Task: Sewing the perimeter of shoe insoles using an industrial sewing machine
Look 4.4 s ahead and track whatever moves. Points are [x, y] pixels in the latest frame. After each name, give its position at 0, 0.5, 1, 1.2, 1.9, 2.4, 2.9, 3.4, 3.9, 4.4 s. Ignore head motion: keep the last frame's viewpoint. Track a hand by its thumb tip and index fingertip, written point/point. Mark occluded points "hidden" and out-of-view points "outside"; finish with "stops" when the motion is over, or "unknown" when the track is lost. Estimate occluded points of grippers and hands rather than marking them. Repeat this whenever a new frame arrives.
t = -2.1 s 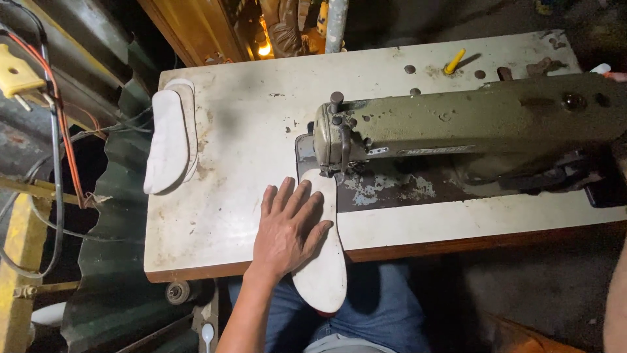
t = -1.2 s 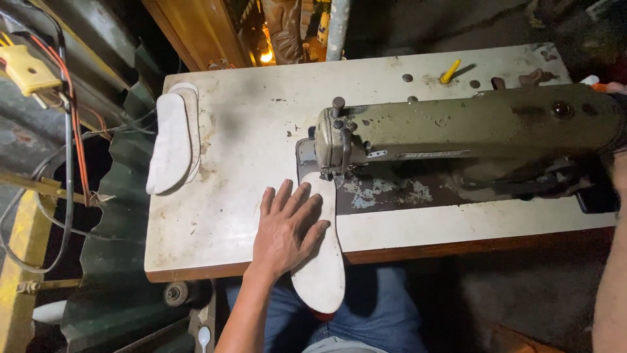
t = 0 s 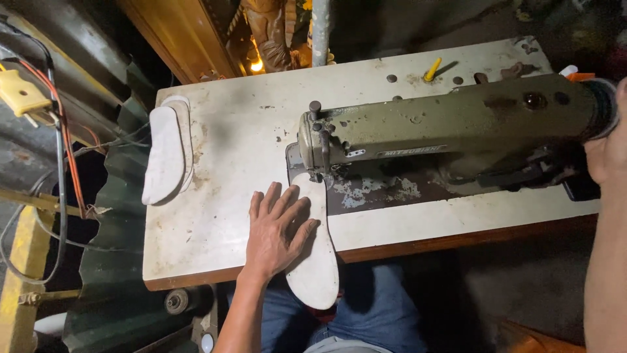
white shoe insole: [312, 240] [313, 234] [315, 225] [313, 221] [312, 209] [314, 203] [316, 194] [316, 188] [315, 182] [314, 177]
left hand: [314, 223]/[307, 199] [307, 216]/[305, 193] [305, 211]/[299, 185] [305, 211]/[300, 188] [309, 213]/[302, 194] [326, 263]/[313, 213] [327, 262]/[316, 217] [325, 254]/[314, 210] [323, 246]/[313, 205] [320, 237]/[310, 199]
right hand: [621, 89]/[593, 75] outside/[615, 128] [341, 254]/[340, 226] [332, 251]/[330, 224] [329, 243]/[329, 214] [334, 240]/[335, 212] [337, 238]/[338, 211] stops

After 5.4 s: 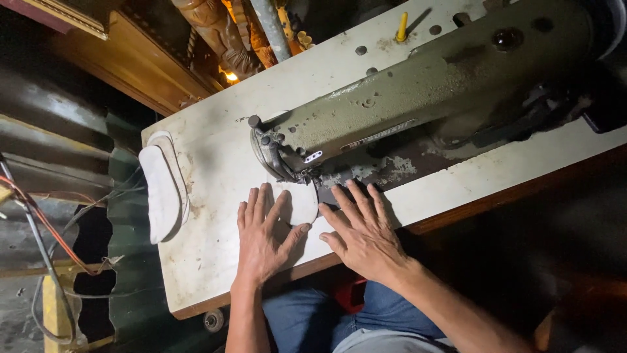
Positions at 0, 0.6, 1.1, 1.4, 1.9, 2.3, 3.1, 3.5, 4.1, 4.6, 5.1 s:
white shoe insole: [287, 168] [285, 162] [283, 156] [280, 154] [271, 159] [263, 175] [264, 219] [267, 219] [277, 227] [284, 223] [291, 218]
left hand: [310, 226]/[287, 191] [309, 217]/[282, 186] [308, 209]/[281, 183] [307, 205]/[279, 182] [306, 207]/[278, 185] [306, 222]/[283, 199] [300, 240]/[295, 213] [276, 256]/[246, 232] [279, 279]/[254, 261] [285, 288]/[266, 272] [299, 292]/[291, 275]
right hand: [321, 236]/[322, 207] [314, 233]/[317, 202] [314, 232]/[316, 199] [313, 231]/[315, 198] [309, 229]/[314, 196] [311, 228]/[313, 191] [314, 224]/[314, 191] stops

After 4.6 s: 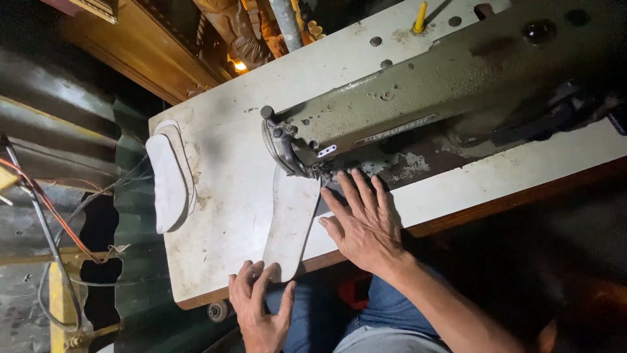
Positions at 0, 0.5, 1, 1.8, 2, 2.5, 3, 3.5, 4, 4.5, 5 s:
white shoe insole: [293, 219] [301, 214] [303, 208] [302, 197] [303, 194] [301, 189] [301, 185] [300, 181] [297, 177] [294, 165] [292, 158]
left hand: [292, 284]/[273, 268] [306, 289]/[299, 272] [308, 280]/[305, 266] [310, 265]/[307, 253] [311, 261]/[308, 250] [315, 252]/[311, 242] [315, 245]/[309, 234] [314, 235]/[308, 225] [313, 227]/[307, 216] [310, 219]/[306, 209] [307, 212]/[302, 201]

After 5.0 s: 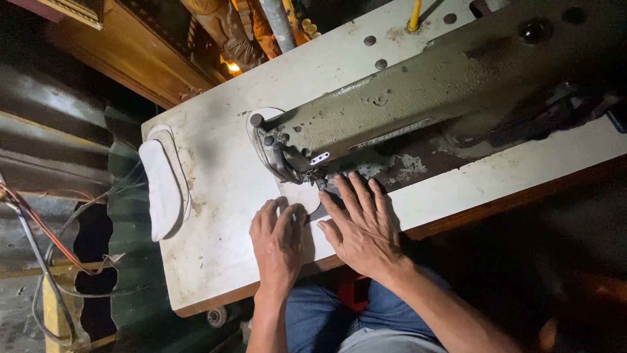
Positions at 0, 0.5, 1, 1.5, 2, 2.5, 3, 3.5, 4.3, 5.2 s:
white shoe insole: [285, 163] [283, 156] [276, 155] [264, 163] [260, 202] [264, 211] [273, 233] [309, 239] [313, 225] [310, 211]
left hand: [301, 217]/[297, 206] [300, 209]/[294, 197] [307, 203]/[295, 196] [311, 205]/[295, 196] [310, 216]/[302, 201] [263, 233]/[245, 211] [265, 280]/[245, 264] [323, 309]/[307, 285] [315, 285]/[319, 277] [336, 273]/[315, 251]

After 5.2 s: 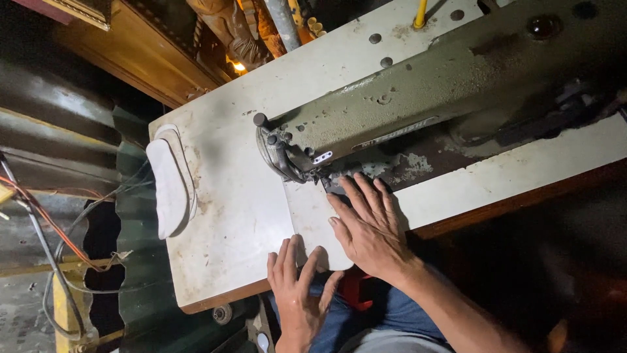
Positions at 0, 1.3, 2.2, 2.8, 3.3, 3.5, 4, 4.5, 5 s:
white shoe insole: [315, 210] [308, 194] [301, 177] [298, 164] [297, 158] [296, 157] [293, 151] [288, 148] [277, 159]
left hand: [340, 273]/[319, 250] [318, 254]/[309, 237] [318, 240]/[298, 217] [316, 228]/[297, 210] [315, 220]/[296, 203] [316, 216]/[297, 201] [318, 208]/[296, 196] [289, 199]/[289, 184] [299, 203]/[292, 189]

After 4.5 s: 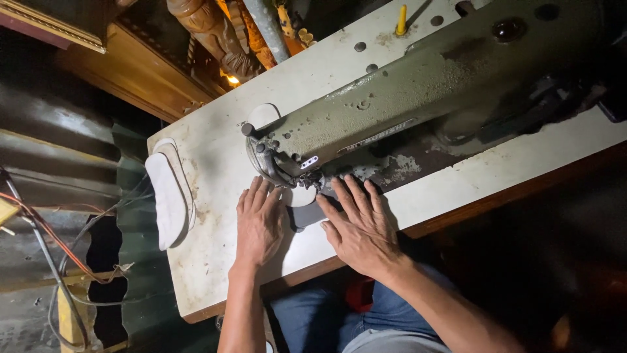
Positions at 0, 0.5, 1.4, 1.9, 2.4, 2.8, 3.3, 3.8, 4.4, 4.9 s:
white shoe insole: [280, 156] [269, 167] [260, 206] [266, 216] [284, 228] [285, 228] [289, 230] [290, 229] [295, 225] [297, 220]
left hand: [283, 205]/[283, 190] [292, 209]/[286, 195] [310, 225]/[298, 206] [276, 234]/[253, 212] [297, 256]/[281, 241] [299, 252]/[285, 239] [303, 282]/[281, 256] [297, 294]/[281, 273] [310, 292]/[296, 274] [308, 286]/[299, 269]

